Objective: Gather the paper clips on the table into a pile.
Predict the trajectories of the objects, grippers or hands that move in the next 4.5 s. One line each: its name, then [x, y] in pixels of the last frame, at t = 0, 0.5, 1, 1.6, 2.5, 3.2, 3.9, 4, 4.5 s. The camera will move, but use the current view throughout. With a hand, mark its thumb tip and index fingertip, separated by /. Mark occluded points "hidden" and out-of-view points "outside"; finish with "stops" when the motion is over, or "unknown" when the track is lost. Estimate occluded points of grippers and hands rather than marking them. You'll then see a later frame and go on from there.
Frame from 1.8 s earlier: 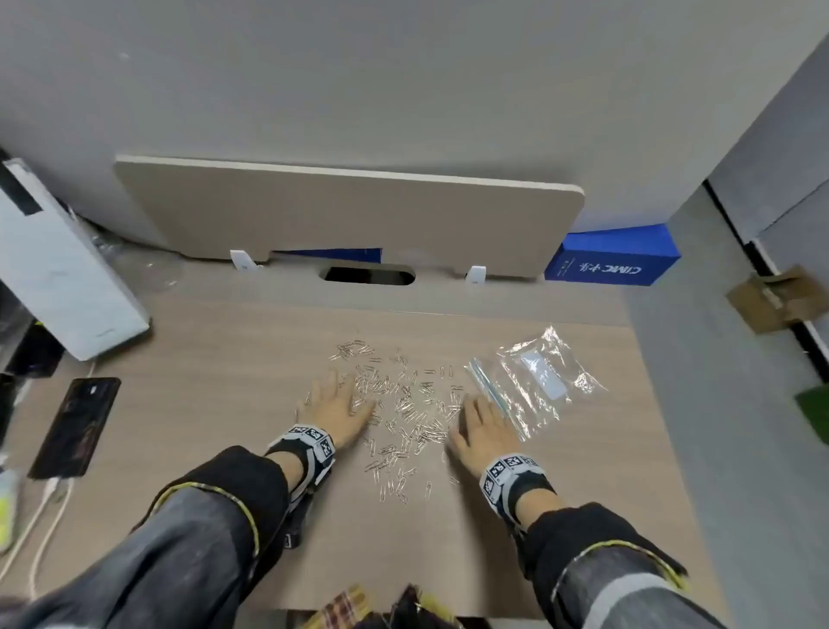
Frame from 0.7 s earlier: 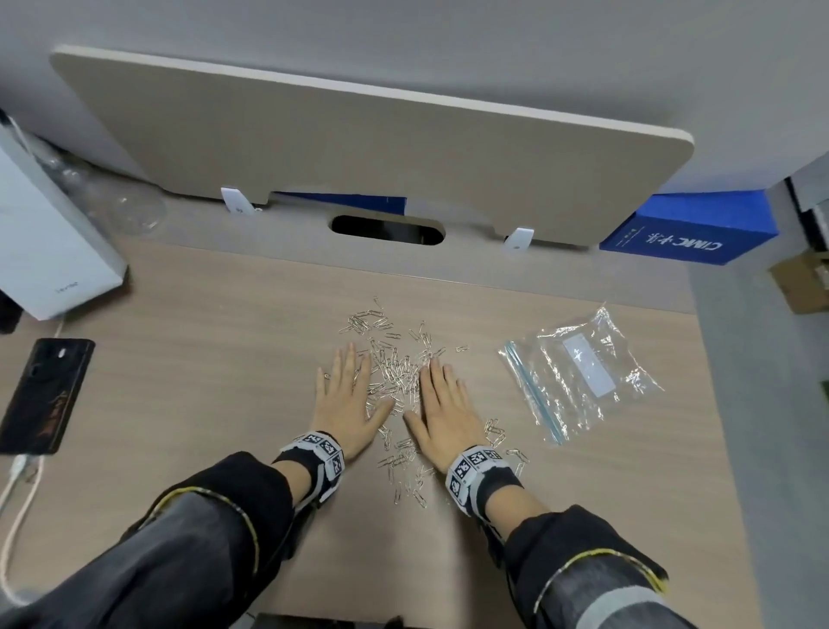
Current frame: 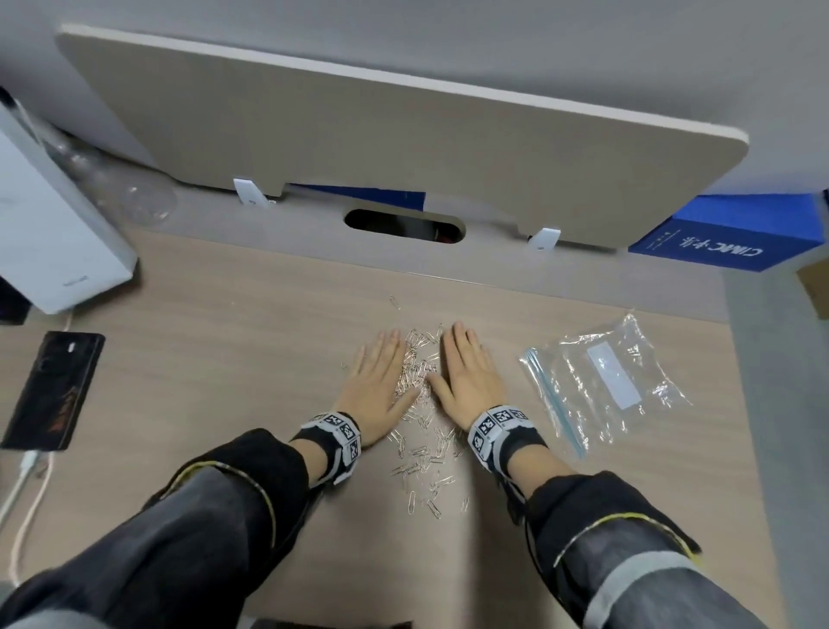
pile of silver paper clips: [421, 405] [395, 419] [385, 424] [419, 443] [438, 455] [438, 460] [440, 454] [439, 448] [439, 445]
left hand: [415, 388]/[402, 341] [368, 397]/[350, 347] [360, 401]/[350, 347] [411, 447]/[409, 386] [392, 437]/[385, 423] [397, 458]/[405, 472] [388, 467]/[399, 496] [388, 483]/[397, 514] [385, 409]/[384, 394]
right hand: [430, 370]/[449, 330] [376, 398]/[385, 353] [372, 398]/[377, 352] [414, 455]/[428, 405] [519, 470]/[510, 452] [494, 481]/[479, 472] [465, 526]/[435, 542] [456, 518]/[428, 534] [514, 441]/[511, 431]

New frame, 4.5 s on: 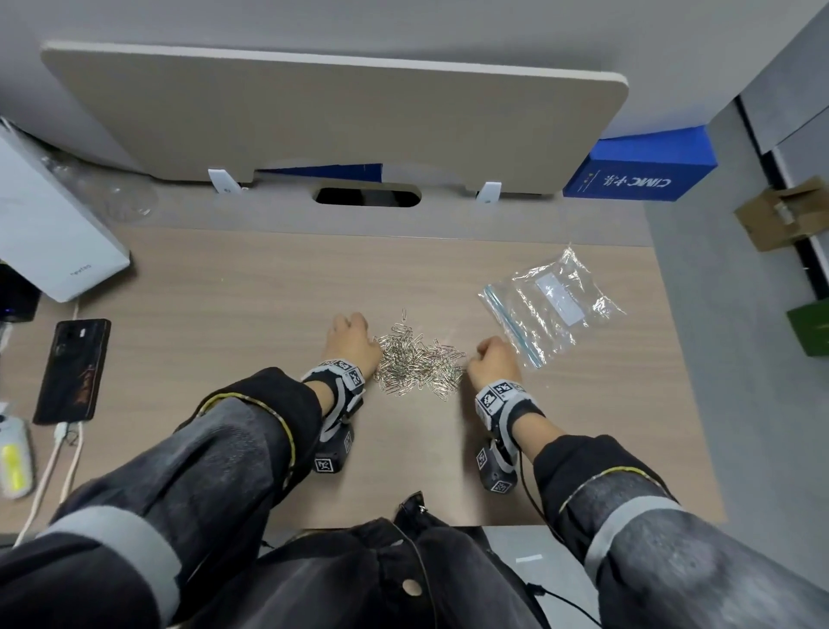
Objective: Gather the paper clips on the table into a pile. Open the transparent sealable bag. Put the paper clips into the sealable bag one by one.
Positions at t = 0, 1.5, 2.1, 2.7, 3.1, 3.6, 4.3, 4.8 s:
pile of silver paper clips: [414, 362] [428, 363] [417, 371] [417, 371] [417, 371] [417, 371] [386, 359] [382, 361]
transparent sealable bag: [549, 305] [525, 303] [464, 272] [398, 206] [324, 197] [297, 292] [311, 347] [307, 354]
left hand: [368, 345]/[365, 335] [413, 331]/[413, 324] [422, 263]/[420, 270] [343, 210]/[351, 131] [291, 206]/[304, 195] [276, 284]/[278, 287] [328, 345]/[338, 346] [331, 356]/[335, 348]
right hand: [479, 358]/[477, 352] [504, 333]/[502, 339] [502, 266]/[501, 267] [447, 214]/[438, 220] [344, 205]/[324, 207] [325, 292]/[321, 302] [382, 376]/[411, 338] [399, 358]/[401, 344]

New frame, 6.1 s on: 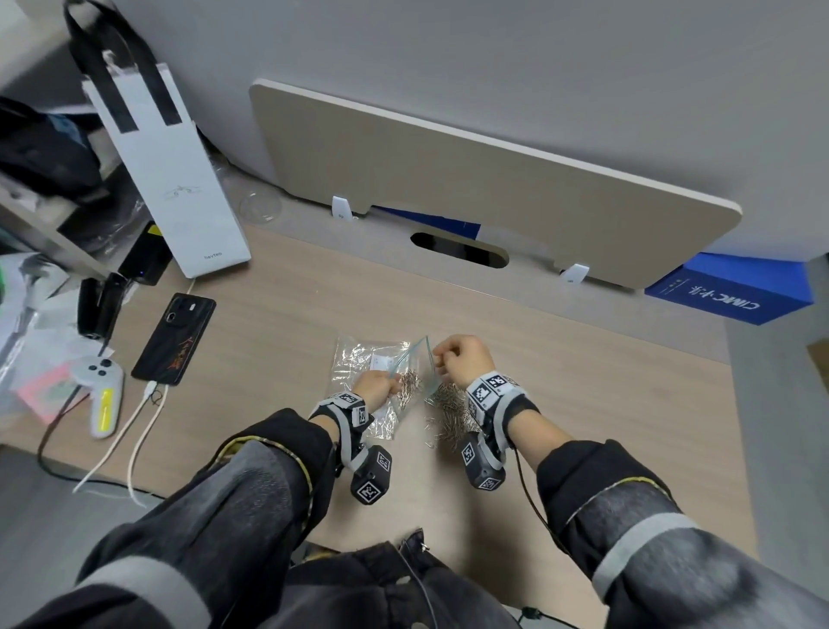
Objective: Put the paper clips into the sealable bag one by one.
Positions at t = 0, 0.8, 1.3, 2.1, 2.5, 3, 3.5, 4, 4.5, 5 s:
pile of silver paper clips: [448, 412] [458, 413] [458, 413] [467, 418] [467, 417] [467, 417] [482, 409] [473, 403] [479, 407] [471, 406]
transparent sealable bag: [382, 376] [375, 380] [389, 382] [393, 380] [389, 381] [393, 382] [373, 385] [389, 390] stops
left hand: [398, 391]/[403, 387] [387, 392]/[393, 383] [402, 399]/[410, 390] [412, 402]/[416, 395] [407, 401]/[415, 398] [398, 396]/[411, 390] [371, 394]/[391, 388] [395, 408]/[410, 401] [407, 412]/[416, 407] [401, 411]/[412, 407]
right hand: [451, 356]/[432, 359] [455, 417]/[448, 406] [445, 434]/[469, 394] [468, 394]/[472, 393] [422, 374]/[423, 373] [483, 378]/[464, 377] [430, 427]/[410, 430] [474, 442]/[447, 448] [493, 451]/[470, 456] [483, 425]/[511, 413]

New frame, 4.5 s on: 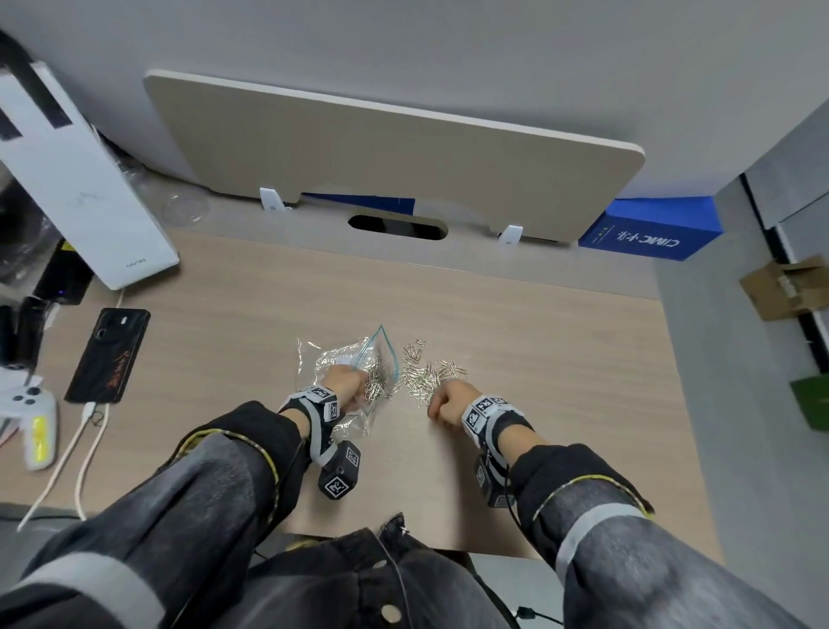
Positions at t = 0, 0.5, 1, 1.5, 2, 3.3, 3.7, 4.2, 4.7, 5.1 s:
pile of silver paper clips: [430, 374] [425, 374] [411, 363] [416, 371] [426, 355] [412, 386] [420, 381] [428, 386] stops
transparent sealable bag: [348, 372] [344, 376] [340, 379] [343, 376] [341, 374] [328, 370] [334, 369] [342, 367] stops
left hand: [361, 389]/[368, 383] [355, 389]/[366, 384] [350, 389]/[354, 390] [353, 384]/[358, 382] [357, 375]/[365, 374] [332, 368]/[345, 368] [339, 367]/[351, 367] [353, 362]/[359, 363] [355, 367]/[359, 368] [353, 368]/[357, 369]
right hand: [449, 413]/[429, 421] [438, 390]/[465, 375] [420, 379]/[424, 367] [426, 366]/[429, 361] [378, 371]/[373, 369] [404, 392]/[399, 354] [443, 374]/[433, 366] [424, 360]/[425, 355] [426, 341]/[418, 350] [476, 387]/[473, 391]

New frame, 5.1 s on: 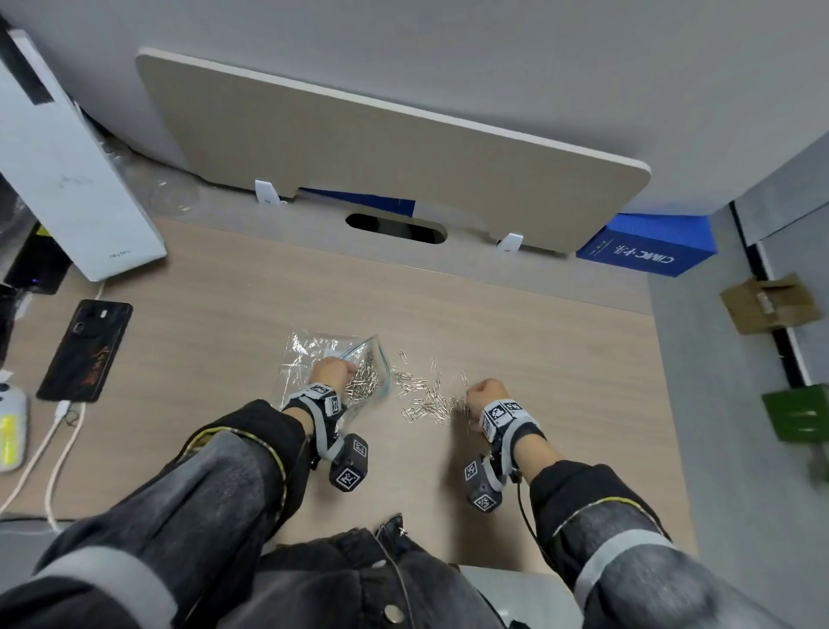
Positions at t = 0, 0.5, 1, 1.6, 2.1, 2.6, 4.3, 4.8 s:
pile of silver paper clips: [427, 396] [427, 396] [427, 396] [418, 389] [414, 384] [415, 386] [426, 391] [421, 395]
right hand: [472, 397]/[467, 400] [500, 410]/[491, 408] [503, 427]/[494, 428] [406, 420]/[441, 389] [429, 401]/[429, 389] [435, 393]/[433, 390] [457, 368]/[464, 358] [412, 412]/[428, 375]

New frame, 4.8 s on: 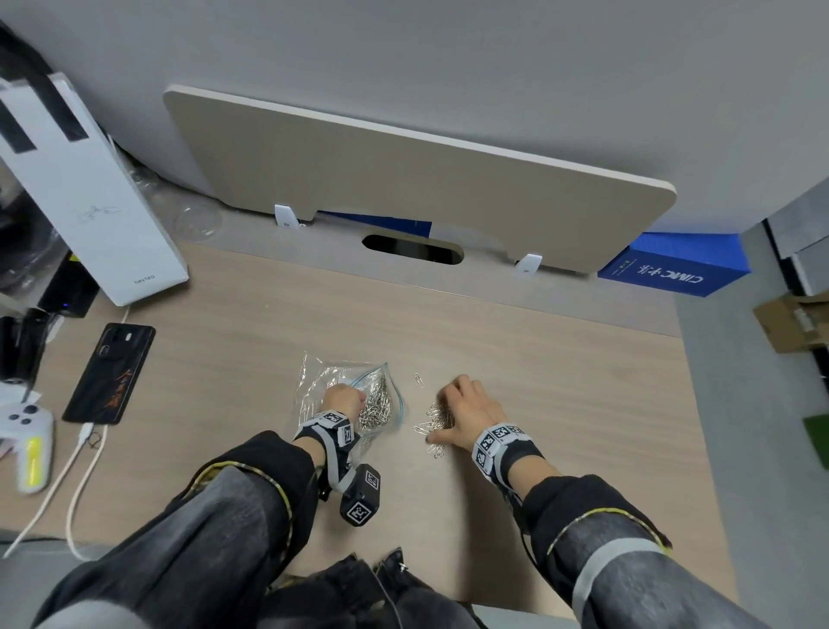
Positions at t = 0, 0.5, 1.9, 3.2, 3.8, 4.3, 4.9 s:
right hand: [428, 440]/[444, 401] [431, 434]/[433, 405] [460, 413]/[451, 409] [432, 407]/[414, 393] [450, 424]/[437, 409] [442, 430]/[433, 417] [450, 407]/[443, 408]

